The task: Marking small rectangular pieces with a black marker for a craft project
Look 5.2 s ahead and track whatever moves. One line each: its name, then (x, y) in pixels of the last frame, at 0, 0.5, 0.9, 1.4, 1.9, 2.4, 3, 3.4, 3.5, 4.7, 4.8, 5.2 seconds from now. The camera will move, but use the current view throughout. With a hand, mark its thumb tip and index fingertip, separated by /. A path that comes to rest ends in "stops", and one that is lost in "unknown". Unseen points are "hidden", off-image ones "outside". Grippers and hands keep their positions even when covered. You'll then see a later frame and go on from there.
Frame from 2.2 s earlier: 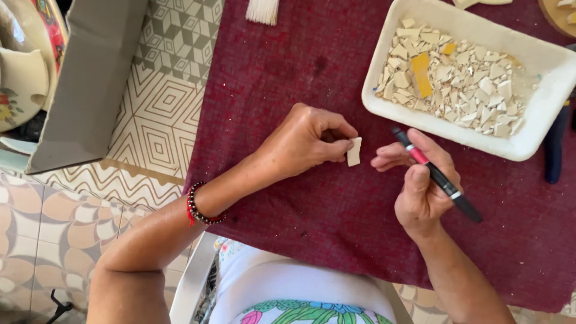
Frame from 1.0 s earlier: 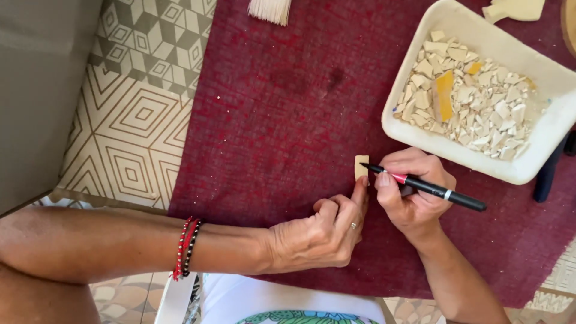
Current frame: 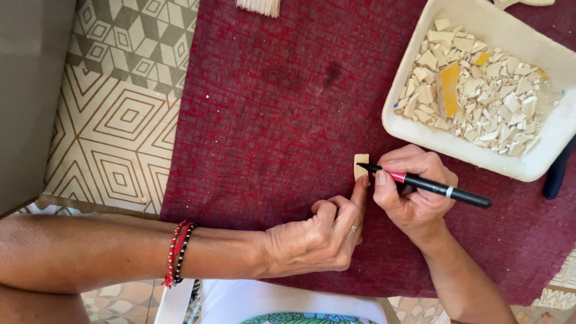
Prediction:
black marker with red band: (425, 184) (425, 182) (426, 180) (428, 179) (430, 180) (432, 181) (434, 182) (435, 182) stops
right hand: (380, 167)/(390, 167) (381, 165)/(392, 165) (383, 162)/(395, 163) (385, 163)/(396, 163) (388, 162)/(398, 162) (389, 163)/(402, 164) (390, 164)/(402, 164) (391, 165)/(402, 167) stops

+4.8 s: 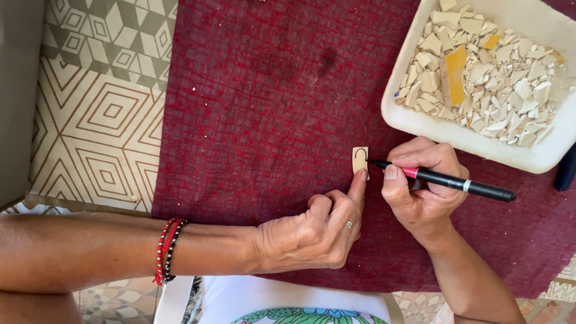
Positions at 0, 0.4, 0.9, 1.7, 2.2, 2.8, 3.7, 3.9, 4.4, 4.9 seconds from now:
black marker with red band: (442, 179) (442, 180) (442, 181) (441, 184) (442, 186) (437, 188) (416, 181) (427, 184) (443, 216) (429, 173)
left hand: (345, 212)/(352, 190) (353, 217)/(363, 190) (354, 217)/(352, 195) (351, 217)/(353, 195) (351, 217)/(352, 194) (349, 217)/(354, 194) (340, 219)/(361, 191) (343, 223)/(360, 195) (341, 210)/(339, 174) (334, 216)/(337, 191)
right hand: (392, 162)/(405, 163) (391, 163)/(405, 163) (392, 164)/(404, 166) (390, 170)/(402, 171) (391, 173)/(401, 175) (386, 176)/(395, 179) (396, 176)/(384, 166) (405, 172)/(397, 168) (439, 227)/(430, 164) (398, 162)/(404, 161)

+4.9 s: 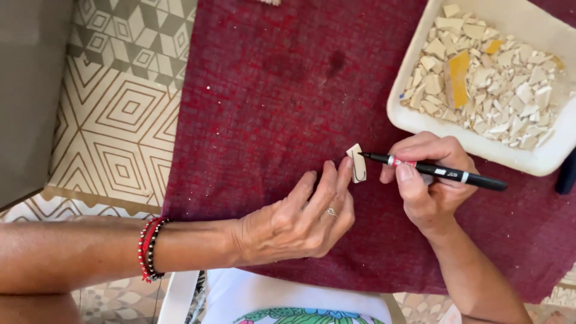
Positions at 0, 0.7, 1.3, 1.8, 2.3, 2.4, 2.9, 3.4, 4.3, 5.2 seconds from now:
black marker with red band: (433, 170) (427, 167) (427, 166) (429, 168) (431, 171) (431, 172) (433, 174) (435, 176) (478, 172) (432, 184)
small rectangular cream ceramic piece: (357, 163) (357, 162) (357, 162) (357, 162) (357, 162) (357, 162) (357, 162) (357, 162) (361, 164) (330, 89)
left hand: (340, 210)/(343, 187) (339, 205)/(339, 186) (338, 204)/(339, 186) (340, 205)/(338, 186) (340, 205)/(338, 188) (339, 204)/(339, 186) (338, 205)/(337, 188) (338, 205)/(337, 188) (364, 176)/(369, 149) outside
right hand: (402, 159)/(408, 159) (392, 156)/(399, 154) (392, 155)/(397, 153) (394, 157)/(400, 156) (396, 161)/(401, 160) (396, 162)/(401, 161) (400, 167)/(405, 167) (398, 173)/(402, 171) (453, 159)/(445, 153) (400, 184)/(399, 175)

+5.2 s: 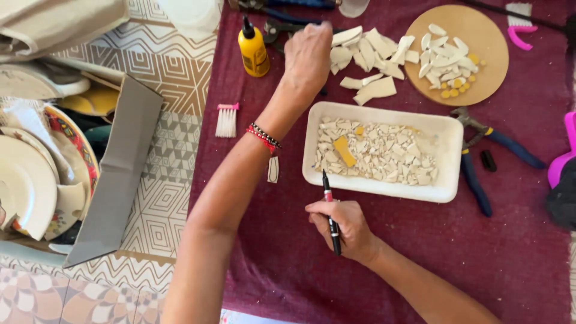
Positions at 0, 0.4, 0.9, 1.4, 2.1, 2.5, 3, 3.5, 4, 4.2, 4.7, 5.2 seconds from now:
black marker with red band: (331, 212) (328, 213) (327, 212) (326, 212) (325, 212) (326, 211) (360, 203) (353, 202) (345, 197) (343, 199) (324, 201) (318, 205)
longer rectangular cream ceramic piece: hidden hidden hidden hidden hidden hidden (316, 158) (287, 207) (292, 204) (292, 204) (286, 205) (285, 206)
left hand: (312, 44)/(321, 47) (321, 36)/(340, 33) (339, 38)/(351, 45) (356, 47)/(354, 50) (339, 53)/(360, 60) (362, 38)/(366, 45) (313, 157)/(313, 159) (277, 222)/(278, 216) (294, 222)/(295, 203) (293, 222)/(295, 206) (279, 230)/(288, 215) (278, 235)/(282, 222)
right hand: (311, 215)/(308, 209) (310, 215)/(306, 209) (309, 216)/(305, 210) (308, 216)/(305, 209) (307, 214)/(305, 211) (309, 213)/(305, 210) (360, 205)/(348, 173) (333, 194)/(338, 187) (327, 193)/(325, 188) (319, 195)/(323, 190) (298, 197)/(305, 192) (292, 201)/(300, 199)

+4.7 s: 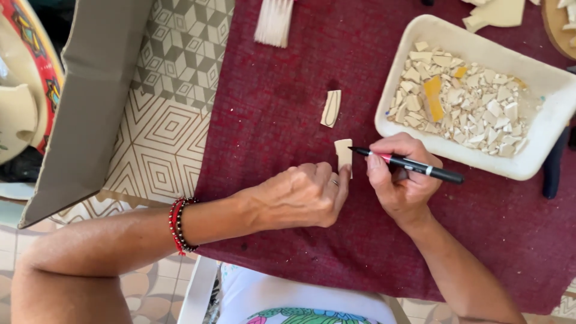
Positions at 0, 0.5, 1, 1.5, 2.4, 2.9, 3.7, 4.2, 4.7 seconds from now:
black marker with red band: (407, 164) (397, 167) (399, 170) (396, 168) (393, 170) (394, 173) (395, 176) (396, 179) (397, 182)
left hand: (331, 189)/(344, 171) (329, 194)/(333, 178) (330, 194)/(328, 184) (330, 193)/(330, 179) (333, 194)/(326, 184) stops
right hand: (370, 152)/(377, 146) (359, 156)/(367, 153) (364, 155)/(369, 151) (362, 153)/(370, 149) (358, 156)/(365, 153) (357, 159)/(363, 154) (359, 163)/(365, 160) (357, 166)/(364, 164) (358, 168)/(363, 169)

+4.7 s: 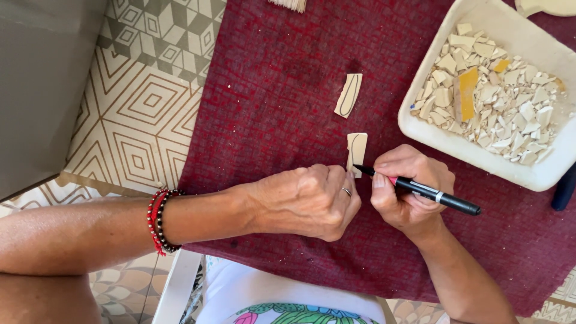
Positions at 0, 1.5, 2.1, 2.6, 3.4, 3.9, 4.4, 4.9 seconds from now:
black marker with red band: (417, 188) (419, 171) (421, 171) (423, 171) (418, 172) (421, 173) (423, 175) (424, 180)
left hand: (342, 200)/(334, 186) (342, 198)/(339, 181) (341, 200)/(344, 179) (341, 200)/(342, 181) stops
right hand: (373, 168)/(378, 168) (383, 150)/(391, 147) (387, 149)/(393, 147) (390, 150)/(393, 149) (385, 150)/(390, 148) (387, 150)/(392, 150) (388, 152)/(393, 154) (384, 156)/(389, 158)

